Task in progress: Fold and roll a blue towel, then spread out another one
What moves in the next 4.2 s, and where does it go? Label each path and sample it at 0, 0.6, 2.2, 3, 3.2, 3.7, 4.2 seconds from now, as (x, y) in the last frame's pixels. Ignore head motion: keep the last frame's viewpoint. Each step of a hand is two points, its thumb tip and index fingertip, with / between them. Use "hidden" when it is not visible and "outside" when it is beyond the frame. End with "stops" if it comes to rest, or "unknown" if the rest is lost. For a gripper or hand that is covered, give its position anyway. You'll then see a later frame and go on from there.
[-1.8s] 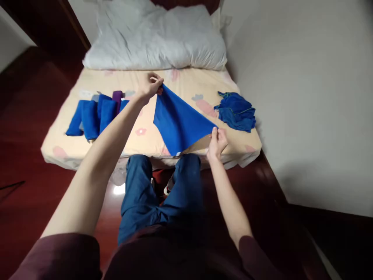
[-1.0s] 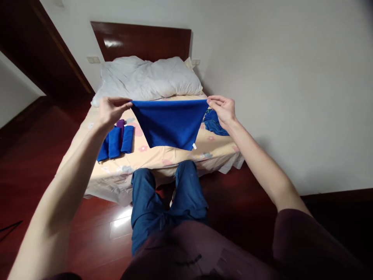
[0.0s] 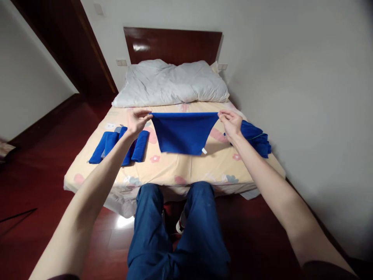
small square blue towel: (183, 132) (177, 152) (177, 157) (178, 157) (177, 155) stops
left hand: (156, 114)/(151, 111) (158, 171)/(156, 169) (162, 141)/(159, 142) (161, 140)/(158, 139) (162, 139)/(159, 136) (172, 143)/(167, 138) (177, 159)/(175, 152)
right hand: (217, 110)/(220, 111) (195, 167)/(199, 166) (189, 139)/(192, 140) (190, 138)/(192, 139) (189, 136)/(192, 135) (183, 143)/(185, 137) (182, 158)/(184, 150)

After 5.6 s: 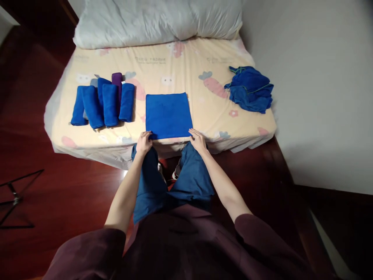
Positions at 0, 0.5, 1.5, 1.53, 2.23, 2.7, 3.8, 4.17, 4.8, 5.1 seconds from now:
left hand: (150, 140)/(154, 134) (150, 138)/(155, 133) (149, 133)/(150, 130) (148, 132)/(149, 130) (148, 132)/(147, 132) (149, 132)/(147, 131) (147, 134)/(148, 133) (153, 140)/(155, 132) (147, 137)/(153, 130) (147, 139)/(151, 133)
right hand: (192, 137)/(187, 131) (190, 137)/(184, 130) (190, 131)/(189, 129) (190, 131)/(189, 129) (193, 128)/(193, 128) (192, 128)/(193, 128) (192, 128)/(192, 125) (185, 136)/(181, 130) (191, 134)/(185, 128) (193, 135)/(189, 129)

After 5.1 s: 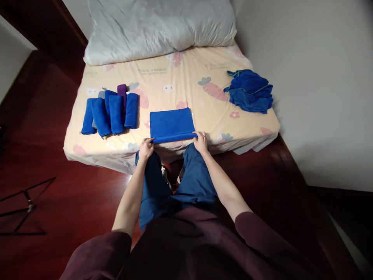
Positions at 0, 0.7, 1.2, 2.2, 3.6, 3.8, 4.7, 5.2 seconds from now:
small square blue towel: (172, 126) (173, 127) (173, 127) (172, 126) (172, 131) (172, 131) (172, 133) (173, 136)
left hand: (151, 144)/(155, 138) (151, 136)/(151, 138) (152, 137)/(151, 133) (152, 141)/(156, 133) (151, 138)/(152, 132) (156, 140)/(157, 133) (151, 136)/(150, 132) (150, 136)/(150, 134)

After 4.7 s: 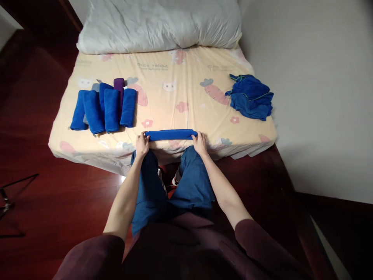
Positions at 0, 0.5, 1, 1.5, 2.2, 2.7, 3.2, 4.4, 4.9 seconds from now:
small square blue towel: (170, 135) (171, 137) (169, 137) (170, 138) (168, 133) (119, 118) (96, 114) (104, 129) (104, 129)
left hand: (148, 137)/(148, 132) (147, 136)/(147, 134) (147, 139)/(146, 133) (168, 150)/(166, 143) (155, 126)/(154, 128) (123, 108)/(120, 102) (103, 110)/(100, 107) (147, 136)/(148, 126) (177, 137)/(178, 133)
right hand: (193, 135)/(193, 132) (194, 134)/(194, 132) (192, 134)/(191, 129) (187, 136)/(182, 133) (185, 143)/(181, 139) (146, 139)/(146, 128) (123, 136)/(125, 130) (196, 135)/(197, 130) (245, 106)/(252, 99)

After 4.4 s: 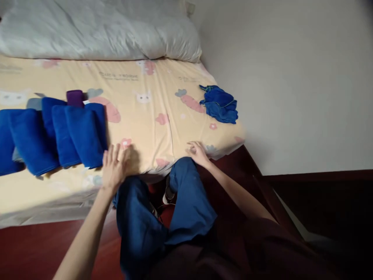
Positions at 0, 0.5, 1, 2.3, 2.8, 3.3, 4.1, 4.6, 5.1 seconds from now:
long blue towel with green trim: (220, 99) (220, 99) (220, 97) outside (319, 151) (189, 277) (254, 211) (212, 240) (206, 176)
left hand: (127, 163)/(128, 150) (164, 155)/(164, 150) (163, 159)/(164, 153) (212, 208)/(197, 188) (223, 205)/(228, 195) (318, 254)/(293, 233) (145, 239)/(157, 214) outside/(85, 259) (16, 171)/(44, 153)
right hand: (186, 150)/(186, 144) (220, 115)/(224, 108) (218, 101)/(218, 100) unknown

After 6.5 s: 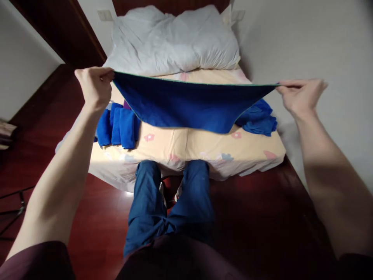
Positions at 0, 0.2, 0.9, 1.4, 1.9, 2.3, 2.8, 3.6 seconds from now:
long blue towel with green trim: (188, 103) (188, 102) (187, 129) (187, 133) (184, 132) stops
left hand: (109, 72)/(110, 75) (116, 90)/(116, 89) (141, 151)/(142, 150) (144, 160)/(146, 158) (179, 143)/(179, 135) (166, 142)/(162, 134) (155, 142)/(151, 135) (182, 130)/(182, 123)
right hand: (272, 89)/(276, 86) (264, 100)/(264, 98) (233, 149)/(230, 148) (231, 158)/(227, 154) (178, 141)/(178, 134) (197, 141)/(198, 134) (219, 139)/(224, 133) (182, 129)/(181, 122)

